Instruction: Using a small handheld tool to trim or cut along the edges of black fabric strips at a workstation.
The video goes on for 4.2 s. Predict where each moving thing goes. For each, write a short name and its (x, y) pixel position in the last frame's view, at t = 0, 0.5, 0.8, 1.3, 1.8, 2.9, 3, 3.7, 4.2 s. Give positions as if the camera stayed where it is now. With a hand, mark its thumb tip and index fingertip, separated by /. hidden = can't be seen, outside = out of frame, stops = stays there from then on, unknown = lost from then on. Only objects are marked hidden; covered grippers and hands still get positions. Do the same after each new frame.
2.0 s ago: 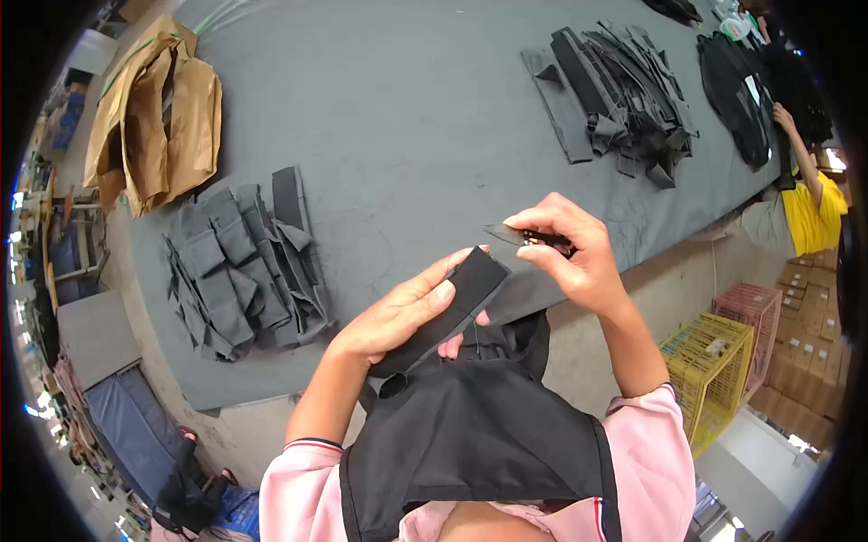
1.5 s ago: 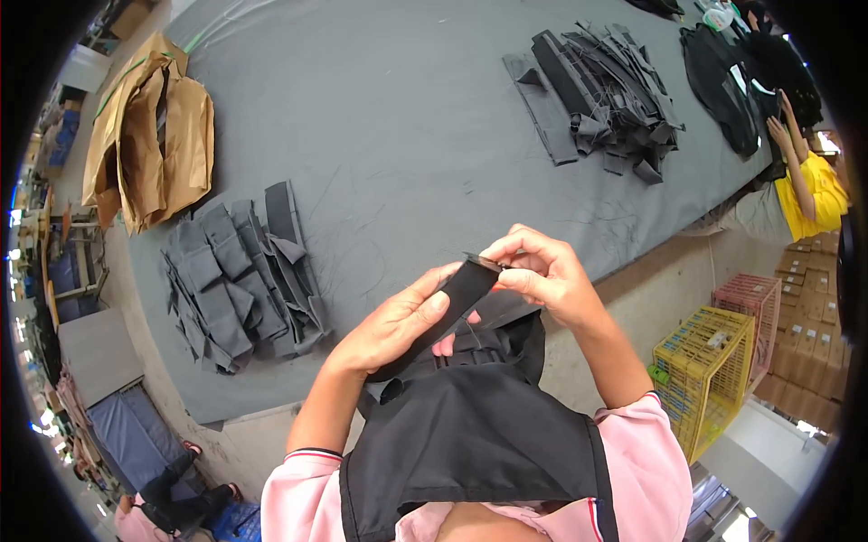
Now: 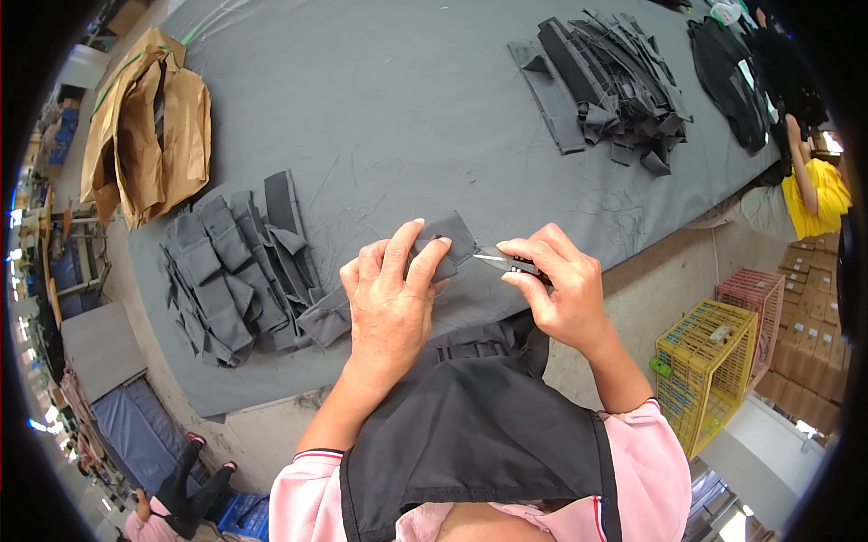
black thread snips: (515, 264) (519, 263) (512, 264) (512, 210) (495, 220) (468, 264) (468, 265) (474, 286) (469, 297)
dark gray fabric strip with loop: (420, 263) (419, 262) (438, 262) (469, 263) (436, 261) (441, 268) (441, 268) (436, 289) (433, 264)
right hand: (512, 274)/(513, 247) (514, 273)/(514, 247) (511, 275)/(508, 250) (481, 218)/(490, 228) (479, 226)/(491, 210) (463, 270)/(467, 250) (462, 269)/(466, 249) (459, 287)/(458, 277) (462, 302)/(445, 276)

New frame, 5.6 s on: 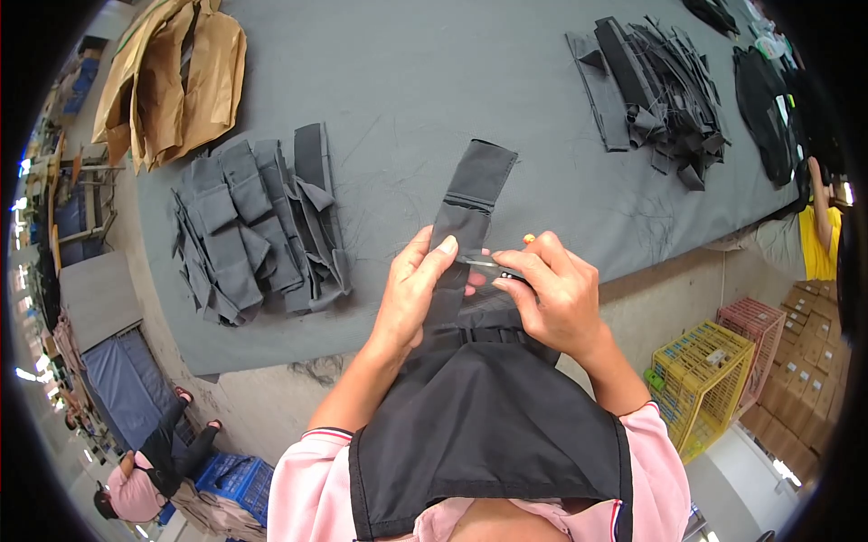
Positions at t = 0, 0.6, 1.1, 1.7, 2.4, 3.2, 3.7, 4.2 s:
black thread snips: (496, 268) (521, 277) (516, 232) (503, 233) (497, 236) (500, 242) (498, 239) (505, 214)
dark gray fabric strip with loop: (461, 237) (453, 234) (453, 242) (467, 250) (475, 251) (481, 257) (484, 257) (468, 231)
left hand: (453, 237)/(468, 232) (446, 239)/(461, 238) (447, 249)/(458, 233) (461, 265)/(457, 220) (471, 269)/(455, 223) (478, 273)/(465, 228) (481, 277)/(465, 230) (460, 240)/(452, 212)
right hand: (502, 279)/(502, 255) (512, 277)/(521, 255) (518, 244)/(525, 217) (502, 241)/(512, 220) (505, 248)/(504, 223) (515, 255)/(511, 231) (525, 254)/(511, 230) (507, 224)/(507, 206)

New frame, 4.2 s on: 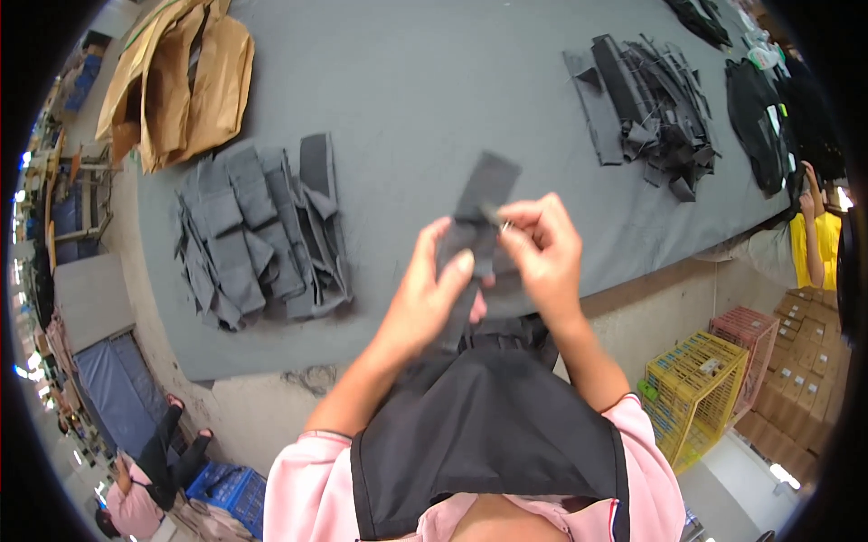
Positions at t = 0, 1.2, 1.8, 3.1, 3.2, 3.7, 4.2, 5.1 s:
black thread snips: (506, 225) (480, 301) (461, 304) (494, 289) (478, 267) (464, 344) (479, 283) (485, 293)
dark gray fabric strip with loop: (471, 241) (415, 198) (421, 193) (420, 196) (426, 193) (408, 200) (415, 208) (421, 210)
left hand: (464, 249)/(455, 223) (400, 182)/(416, 184) (407, 187)/(424, 184) (408, 187)/(428, 184) (411, 184)/(431, 180) (395, 176)/(410, 176) (396, 186)/(417, 187) unknown
right hand: (507, 235)/(508, 218) (479, 304)/(481, 291) (460, 312)/(460, 291) (477, 308)/(473, 282) (472, 283)/(468, 258) (469, 332)/(457, 322) (475, 294)/(477, 267) (482, 301)/(484, 279)

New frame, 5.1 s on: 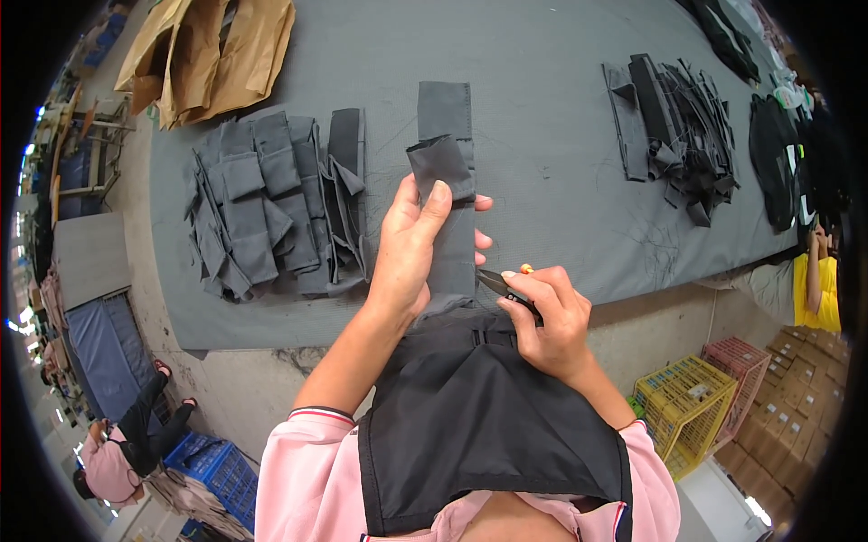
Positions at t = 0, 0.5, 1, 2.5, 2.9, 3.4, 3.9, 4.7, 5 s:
black thread snips: (509, 290) (503, 285) (486, 296) (471, 327) (513, 272) (548, 183) (540, 291) (526, 283) (504, 278)
dark gray fabric strip with loop: (457, 197) (461, 198) (459, 209) (464, 220) (484, 222) (496, 245) (463, 286) (471, 283) (474, 288)
right hand: (503, 297)/(510, 275) (504, 296)/(510, 274) (494, 301)/(495, 284) (494, 330)/(475, 315) (514, 261)/(500, 232) (522, 189)/(522, 201) (516, 289)/(533, 261) (516, 287)/(525, 262) (497, 285)/(507, 261)

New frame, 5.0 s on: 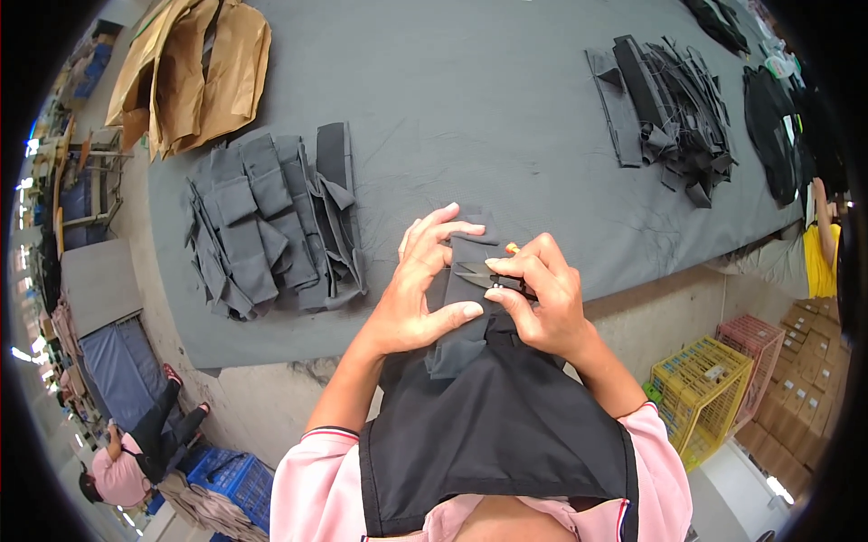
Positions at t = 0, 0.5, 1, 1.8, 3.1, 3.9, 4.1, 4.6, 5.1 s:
black thread snips: (496, 280) (504, 252) (528, 268) (521, 259) (541, 256) (522, 251) (527, 282) (513, 279) (528, 283)
dark gray fabric strip with loop: (467, 293) (457, 285) (455, 248) (466, 239) (471, 248) (456, 249) (455, 253) (455, 262) (465, 268)
left hand: (483, 314)/(449, 280) (462, 244)/(442, 247) (431, 203)/(427, 205) (462, 247)/(453, 250) (467, 244)/(454, 258) (449, 224)/(458, 222) (447, 226)/(457, 227) (449, 232)/(463, 230) (454, 236)/(467, 236)
right hand: (490, 288)/(497, 263) (500, 271)/(508, 243) (496, 278)/(490, 260) (511, 268)/(525, 242) (521, 266)/(532, 231) (500, 249)/(513, 228) (508, 285)/(517, 262) (502, 285)/(505, 262) (510, 291)/(514, 272)

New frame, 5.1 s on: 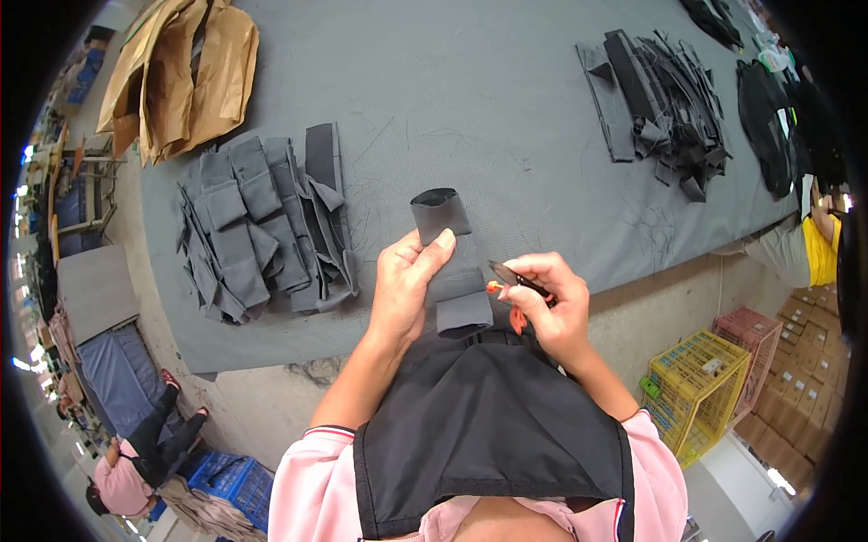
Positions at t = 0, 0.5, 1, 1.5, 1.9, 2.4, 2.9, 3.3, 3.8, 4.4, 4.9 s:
black thread snips: (521, 282) (494, 298) (497, 294) (492, 300) (490, 300) (513, 296) (505, 273) (572, 235) hidden hidden hidden
dark gray fabric strip with loop: (457, 267) (461, 269) (465, 271) (471, 273) (470, 275) (465, 274) (466, 269) (394, 241) (215, 236) hidden hidden
dark gray fabric strip with loop: (606, 103) (606, 103) (606, 103) (606, 103) (606, 103) (606, 103) (606, 103) (606, 103) (605, 99) (500, 163) (472, 197)
left hand: (446, 235)/(459, 234) (454, 238)/(458, 245) (457, 242)/(461, 233) (463, 245)/(471, 236) (463, 245)/(471, 237) (459, 243)/(465, 228) (461, 241)/(470, 228) (342, 207)/(364, 219) (225, 241)/(226, 248) (488, 199)/(461, 159) (487, 234)/(477, 196)
right hand: (503, 290)/(507, 270) (491, 304)/(498, 288) (490, 302)/(503, 286) (488, 308)/(499, 289) (486, 307)/(496, 289) (495, 299)/(507, 286) (476, 292)/(495, 286) (545, 221)/(527, 226) (596, 111)/(623, 101) (503, 179)/(509, 168) (464, 212)/(473, 169)

